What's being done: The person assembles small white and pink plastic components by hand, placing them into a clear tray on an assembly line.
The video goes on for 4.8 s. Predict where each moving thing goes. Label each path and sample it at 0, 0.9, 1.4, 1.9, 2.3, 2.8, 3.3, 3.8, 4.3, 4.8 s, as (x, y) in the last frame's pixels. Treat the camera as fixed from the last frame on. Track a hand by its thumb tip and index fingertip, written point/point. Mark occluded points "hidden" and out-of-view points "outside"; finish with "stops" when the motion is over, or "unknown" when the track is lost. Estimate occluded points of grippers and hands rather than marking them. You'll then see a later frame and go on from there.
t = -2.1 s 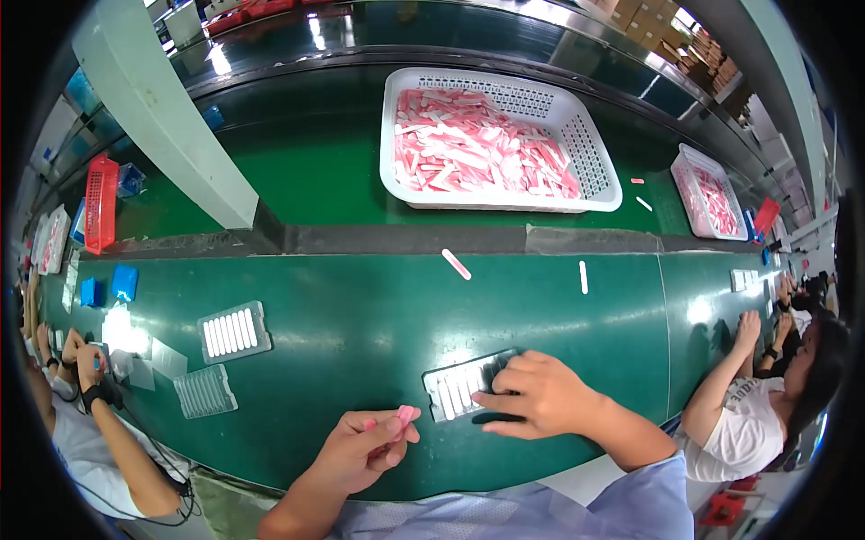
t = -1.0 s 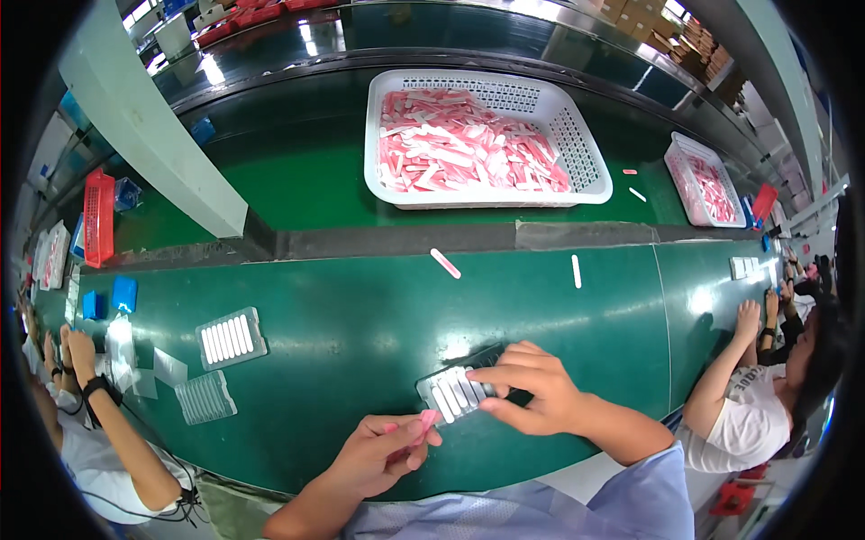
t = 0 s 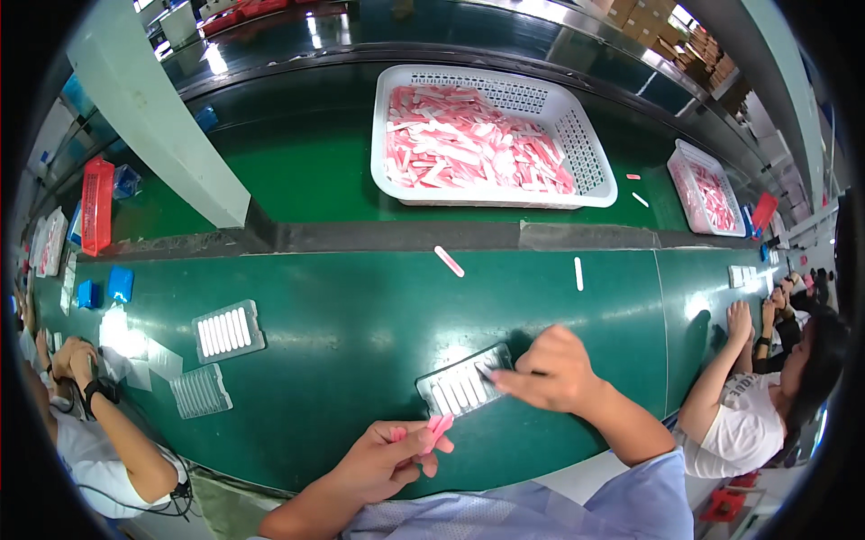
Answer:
bunch of pink and white plastic strips: (431, 429) (433, 432) (430, 429) (435, 427) (437, 426) (436, 428) (432, 428) (426, 429) (403, 432) (396, 426)
pink and white plastic strip: hidden (513, 349) (500, 375) hidden hidden hidden hidden hidden hidden hidden
pink and white plastic strip: hidden hidden hidden hidden (519, 346) (506, 373) (498, 374) hidden hidden hidden
left hand: (426, 427)/(448, 441) (435, 433)/(452, 435) (426, 433)/(446, 436) (431, 428)/(452, 434) (437, 428)/(453, 441) (436, 429)/(451, 440) (425, 434)/(445, 433) (424, 428)/(441, 438) (401, 430)/(418, 444) (394, 426)/(412, 440)
right hand: (508, 380)/(504, 376) (528, 338)/(524, 340) (505, 370)/(499, 368) (481, 399)/(477, 381) (539, 336)/(543, 344) (517, 373)/(518, 371) (505, 368)/(489, 345) (479, 373)/(495, 346) (477, 379)/(478, 346) (472, 437)/(452, 395)

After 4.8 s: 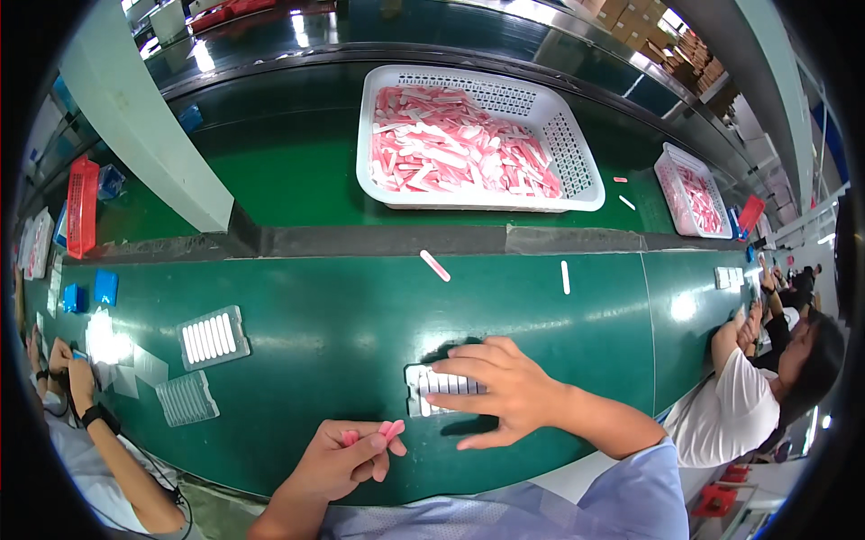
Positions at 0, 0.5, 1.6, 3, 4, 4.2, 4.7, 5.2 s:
clear plastic slotted tray: (453, 387) (451, 387) (188, 324) stops
clear plastic slotted tray: (186, 398) (186, 398) (191, 402) (394, 386) stops
bunch of pink and white plastic strips: (384, 432) (372, 434) (168, 402) (335, 367) (338, 377) (314, 360) (320, 364) (342, 387)
pink and white plastic strip: hidden hidden hidden (367, 350) (368, 393) stops
left hand: (382, 433)/(400, 447) (367, 433)/(390, 431) (166, 402)/(182, 401) (337, 367)/(356, 364) (343, 380)/(358, 366) (321, 361)/(337, 353) (326, 364)/(344, 356) (351, 388)/(372, 379)
right hand: (461, 442)/(440, 401) (480, 418)/(463, 361) (227, 431)/(196, 404) (387, 343)/(381, 356) (375, 365)/(367, 360) (393, 382)/(396, 379) (383, 385)/(378, 360) (371, 375)/(362, 357)

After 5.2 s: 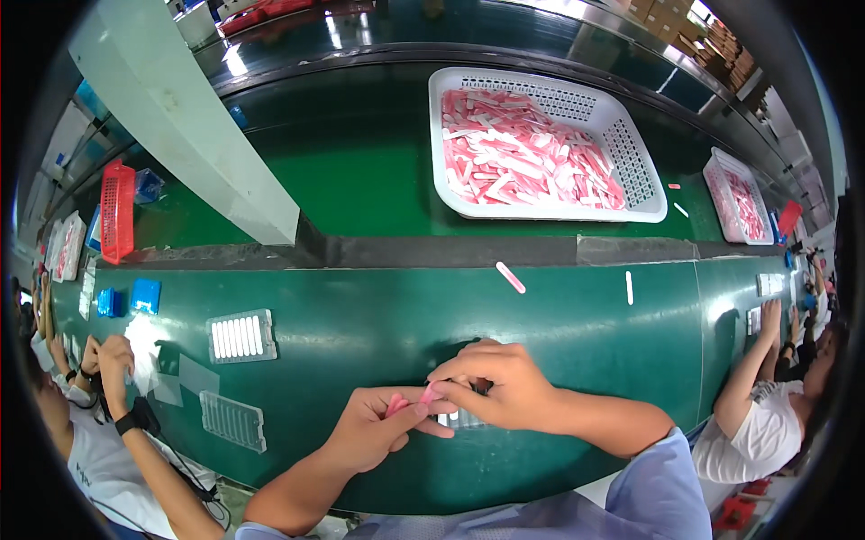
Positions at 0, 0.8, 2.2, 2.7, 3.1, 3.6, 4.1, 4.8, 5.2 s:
bunch of pink and white plastic strips: (411, 401) (404, 390) (392, 404) (423, 420) (423, 418) (417, 406) (436, 423) (405, 408) (428, 430)
left hand: (421, 402)/(441, 392) (412, 395)/(425, 379) (404, 427)/(427, 370) (437, 432)/(464, 403) (433, 427)/(462, 401) (424, 425)/(444, 375) (450, 434)/(465, 376) (425, 413)/(438, 374) (455, 432)/(474, 410)
right hand: (445, 390)/(437, 372) (477, 416)/(462, 399) (465, 396)/(448, 363) (451, 409)/(441, 391) (508, 379)/(512, 376) (487, 394)/(486, 378) (464, 413)/(461, 397) (498, 434)/(504, 409) (475, 431)/(472, 423)

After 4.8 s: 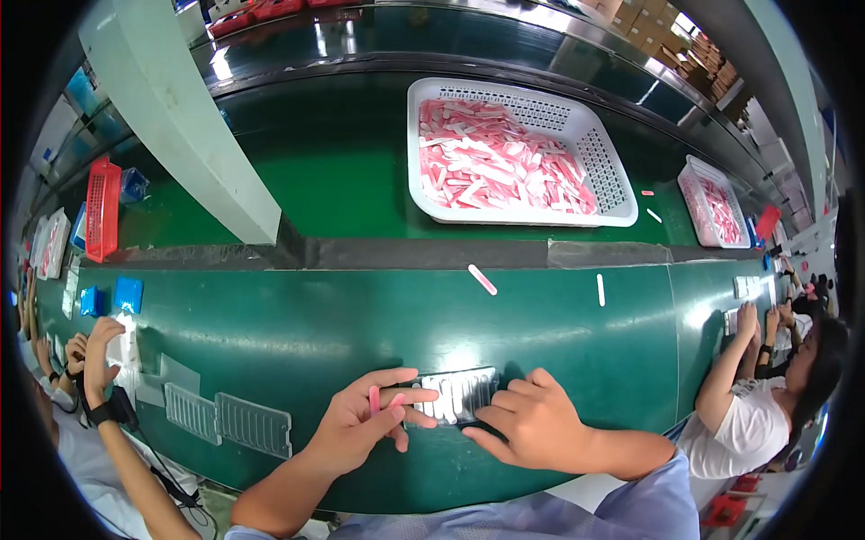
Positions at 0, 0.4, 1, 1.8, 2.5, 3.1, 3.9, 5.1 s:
bunch of pink and white plastic strips: (383, 404) (406, 426) hidden hidden hidden hidden hidden hidden
left hand: (402, 409)/(414, 371) (432, 427)/(451, 406) (440, 435)/(445, 416) (438, 417)/(459, 406) (445, 428)/(454, 410) (426, 422)/(442, 405) (428, 438)/(430, 396) (458, 431)/(478, 399)
right hand: (475, 430)/(481, 405) (452, 426)/(449, 418) (506, 392)/(508, 392) (487, 381)/(472, 350) (480, 413)/(477, 402) (501, 410)/(473, 404) (506, 388)/(483, 386) (532, 320)/(535, 330)

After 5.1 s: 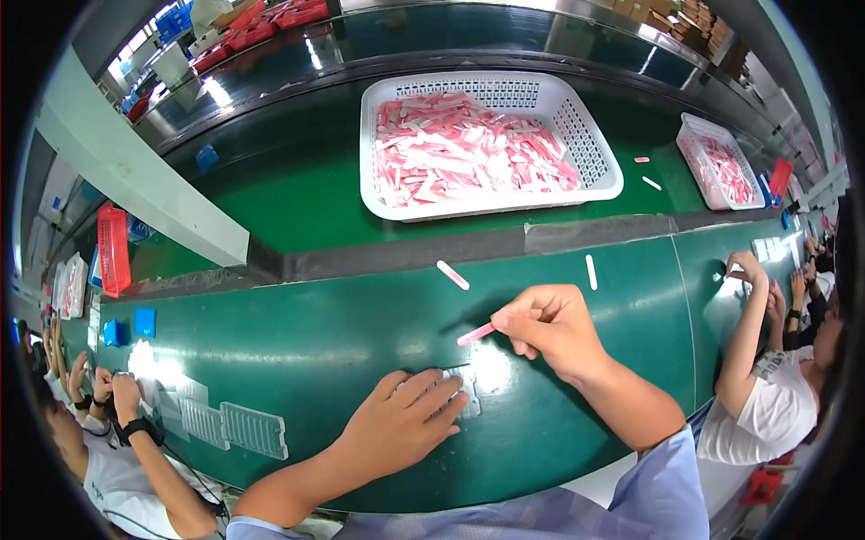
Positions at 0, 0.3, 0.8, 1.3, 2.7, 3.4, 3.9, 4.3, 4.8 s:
clear plastic slotted tray: (432, 396) (432, 396) (432, 396) (436, 397) (420, 413) (344, 366) (318, 354) (242, 331) (194, 396)
clear plastic slotted tray: (204, 424) (204, 424) (204, 424) (204, 424) (202, 419) (338, 427) (347, 430) (443, 392) (443, 392)
clear plastic slotted tray: hidden hidden hidden hidden (218, 364) (218, 364) (218, 364) (223, 390) (265, 419)
pink and white plastic strip: (477, 333) (480, 380) (457, 386) hidden hidden hidden hidden hidden hidden
left hand: (446, 432)/(461, 399) (431, 443)/(451, 408) (427, 449)/(450, 417) (410, 447)/(424, 417) (242, 420)/(195, 394) (401, 468)/(371, 427) (387, 468)/(368, 430) (278, 431)/(246, 398) (306, 449)/(293, 413)
right hand: (500, 315)/(505, 326) (488, 369)/(491, 368) (471, 387)/(459, 349) (478, 382)/(469, 348) (481, 435)/(459, 402) (408, 381)/(386, 332) (372, 371)/(355, 322) (275, 350)/(262, 308) (284, 440)/(251, 398)

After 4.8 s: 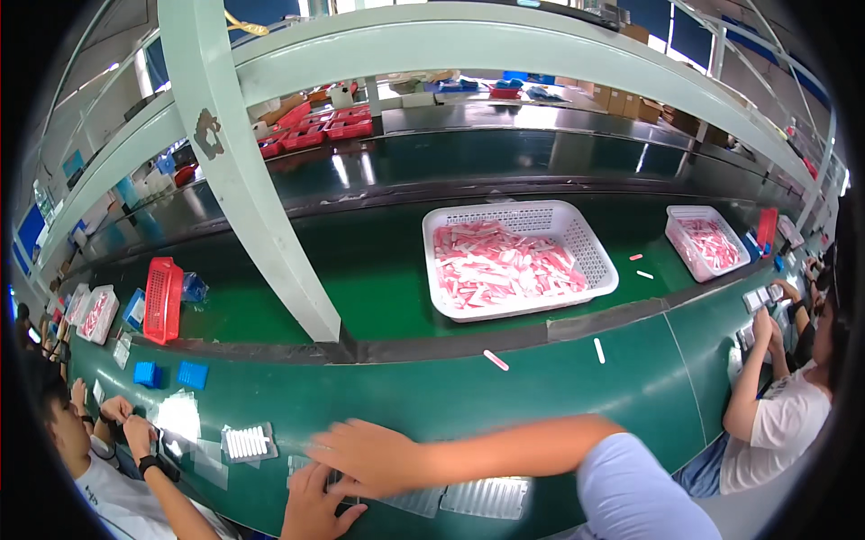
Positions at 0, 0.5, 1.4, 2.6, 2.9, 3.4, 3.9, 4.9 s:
clear plastic slotted tray: (484, 497) (524, 478) (560, 432) stops
clear plastic slotted tray: (320, 475) (361, 477) (403, 454) (410, 452) stops
left hand: (358, 504)/(352, 470) (431, 499)/(433, 467) (475, 479)/(468, 443) (519, 512)/(526, 479) unknown
right hand: (341, 492)/(314, 453) (513, 503)/(494, 481) (525, 475)/(516, 433) (522, 463)/(522, 426) (526, 467)/(526, 431) (530, 467)/(528, 429) (612, 377)/(622, 361) (638, 285)/(630, 316)

